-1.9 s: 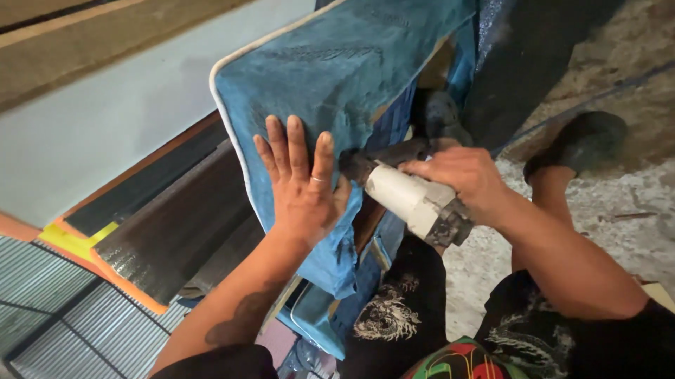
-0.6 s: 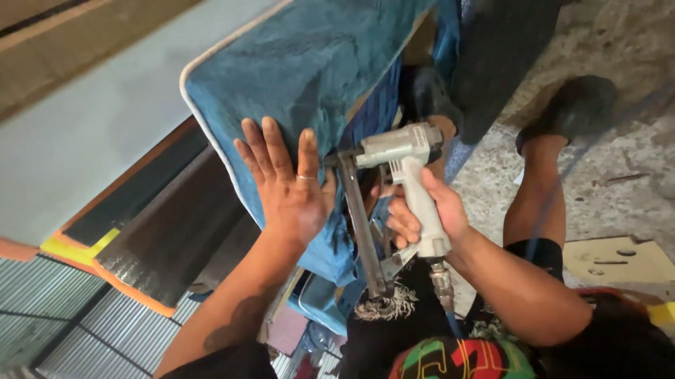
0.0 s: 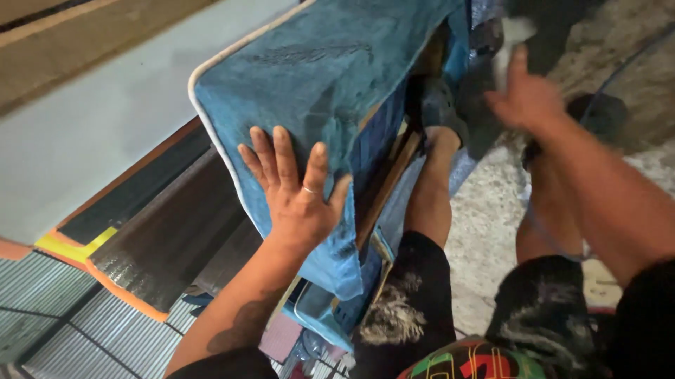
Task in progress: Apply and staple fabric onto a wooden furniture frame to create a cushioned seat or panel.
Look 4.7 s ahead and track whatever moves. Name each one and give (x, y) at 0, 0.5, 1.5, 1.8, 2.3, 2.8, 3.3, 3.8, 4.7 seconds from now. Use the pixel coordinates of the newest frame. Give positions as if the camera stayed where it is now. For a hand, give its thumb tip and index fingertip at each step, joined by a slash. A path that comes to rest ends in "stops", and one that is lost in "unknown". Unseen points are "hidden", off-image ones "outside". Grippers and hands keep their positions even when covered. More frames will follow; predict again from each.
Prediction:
pneumatic staple gun: (506, 53) (531, 63) (531, 63) (531, 63) (531, 63) (531, 63) (531, 63) (531, 63) (439, 177)
wooden seat frame covered in blue fabric: (327, 126) (278, 136) (323, 173) (312, 177) (362, 156) (331, 168) (296, 159) (297, 121) (337, 98)
left hand: (349, 175)/(324, 144) (324, 176)/(324, 154) (221, 206)/(225, 157) (190, 177)/(226, 138) (156, 128)/(184, 82) (167, 156)/(205, 107) (333, 216)/(316, 176) (334, 199)/(327, 171) (332, 192)/(323, 166)
right hand: (491, 95)/(516, 68) (443, 154)/(433, 145) (381, 167)/(377, 149) (371, 173)/(361, 156) (380, 170)/(370, 157) (353, 178)/(345, 168) (348, 172)/(359, 160) (349, 182)/(358, 192) (436, 213)/(422, 206)

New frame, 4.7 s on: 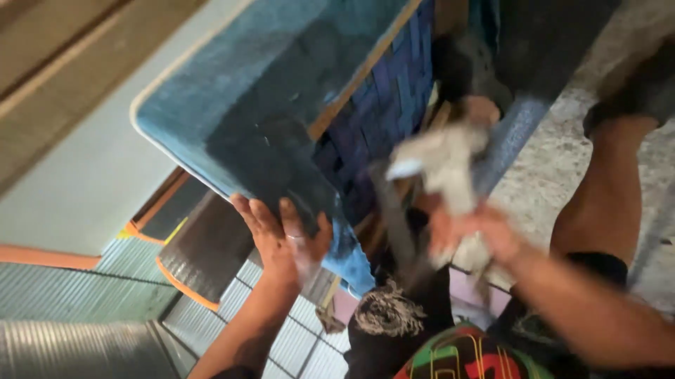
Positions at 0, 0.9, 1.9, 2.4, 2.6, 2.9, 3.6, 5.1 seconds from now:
pneumatic staple gun: (438, 195) (398, 221) (595, 181) (460, 206) (360, 180) (280, 169) (276, 188) hidden
wooden seat frame covered in blue fabric: (306, 116) (309, 102) (318, 151) (225, 243) (211, 227) (195, 210) (172, 184) (320, 231)
left hand: (324, 214)/(285, 203) (332, 215)/(291, 198) (319, 207)/(281, 192) (187, 279)/(151, 271) unknown
right hand: (451, 227)/(435, 218) (428, 228)/(379, 227) (549, 206)/(603, 168) (471, 191)/(486, 178) (383, 159)/(386, 146) (302, 143)/(302, 135) (321, 126)/(302, 110) (387, 211)/(382, 199)

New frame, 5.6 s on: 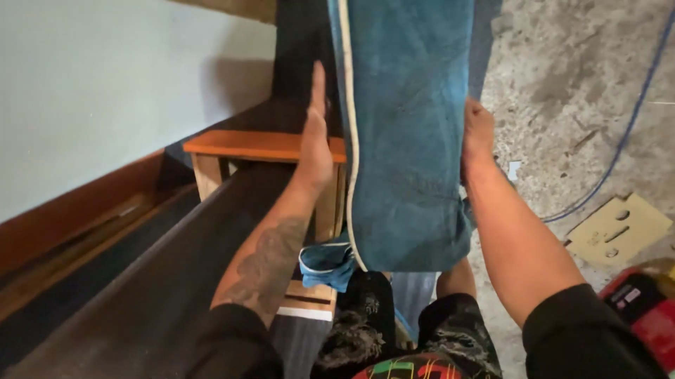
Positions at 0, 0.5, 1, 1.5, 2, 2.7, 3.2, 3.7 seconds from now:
wooden seat frame covered in blue fabric: (406, 132) (401, 134) (409, 128) (408, 131) (404, 125) (385, 76) (378, 77) (363, 81)
left hand: (356, 109)/(328, 61) (446, 115)/(417, 47) (470, 132)/(472, 70) (385, 84)/(340, 44) (352, 89)/(328, 46) (462, 108)/(463, 62) (433, 132)/(453, 63) (431, 134)/(451, 64)
right hand: (463, 95)/(446, 102) (461, 98)/(451, 104) (472, 79)/(455, 77) (456, 85)/(444, 91) (450, 84)/(439, 92) (424, 96)/(408, 102) (478, 101)/(480, 101) (500, 175)/(496, 176)

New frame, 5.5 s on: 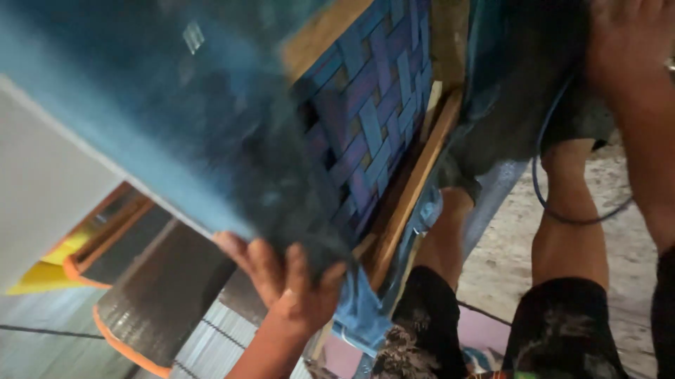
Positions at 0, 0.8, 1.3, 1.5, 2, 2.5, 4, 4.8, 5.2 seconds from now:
pneumatic staple gun: (616, 20) (616, 20) (616, 20) (616, 20) (616, 20) (616, 20) (616, 20) (579, 86) (561, 118)
wooden seat frame covered in blue fabric: (274, 137) (285, 270) (285, 263) (289, 265) (305, 253) (312, 249) (296, 170) (286, 150) (280, 154)
left hand: (341, 262)/(300, 243) (288, 338)/(282, 320) (215, 278)/(228, 233) (217, 275)/(227, 232) (241, 298)/(214, 245) (247, 291)/(193, 242) (337, 286)/(328, 255) (343, 261)/(300, 256) (338, 256)/(298, 250)
right hand: (582, 34)/(612, 17) (609, 335)/(615, 324) (355, 250)/(352, 220) (369, 253)/(356, 225) (376, 219)/(367, 208) (383, 220)/(379, 215) (374, 204)/(366, 208) (527, 93)/(518, 89) (565, 160)/(546, 148)

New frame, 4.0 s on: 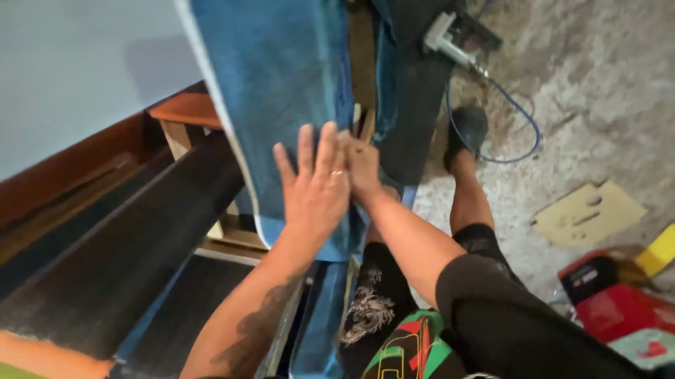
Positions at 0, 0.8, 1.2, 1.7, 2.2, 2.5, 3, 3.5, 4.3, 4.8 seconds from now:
pneumatic staple gun: (459, 40) (450, 81) (446, 103) (396, 128) (412, 91) (411, 87) (444, 54) (413, 82) stops
wooden seat frame covered in blue fabric: (290, 111) (278, 101) (272, 104) (276, 104) (273, 99) (273, 98) (303, 94) (329, 130) (335, 127) (327, 124)
left hand: (341, 171)/(338, 135) (332, 180)/(315, 141) (327, 178)/(314, 135) (327, 178)/(318, 136) (335, 180)/(318, 138) (336, 179)/(321, 137) (353, 141)/(344, 110) (376, 250)/(371, 231) (276, 185)/(256, 158) (341, 202)/(321, 169)
right hand: (349, 140)/(340, 151) (424, 92)/(418, 92) (454, 127)/(441, 127) (407, 174)/(368, 190) (412, 152)/(376, 162) (411, 146)/(380, 152) (453, 55)/(453, 42) (375, 168)/(367, 156) (381, 140)/(377, 138) (382, 142)/(376, 139)

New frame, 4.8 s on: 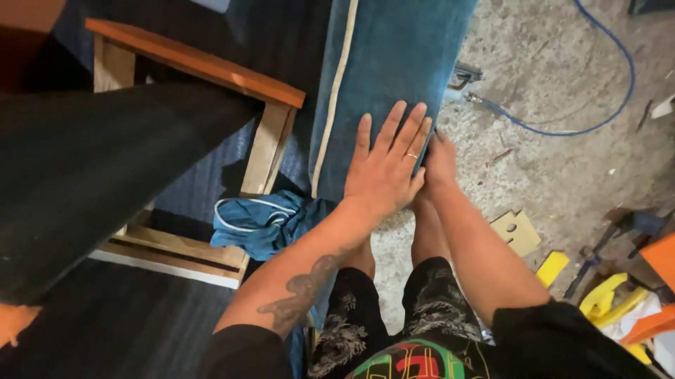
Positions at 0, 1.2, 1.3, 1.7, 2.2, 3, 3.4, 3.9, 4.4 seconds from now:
wooden seat frame covered in blue fabric: (385, 95) (381, 97) (374, 103) (386, 93) (396, 95) (402, 89) (399, 70) (398, 83) (372, 59)
left hand: (423, 173)/(427, 120) (440, 143)/(441, 76) (434, 139)/(448, 91) (440, 137)/(450, 100) (332, 67)/(330, 29) (391, 76)/(360, 10) (388, 160)/(369, 113) (406, 68)/outside (440, 127)/(453, 84)
right hand: (436, 129)/(421, 129) (419, 109)/(413, 105) (416, 108)/(409, 106) (419, 105)/(425, 93) (428, 102)/(421, 97) (424, 105)/(418, 103) (423, 106)/(418, 103) (424, 112)/(417, 105) (406, 109)/(397, 117)

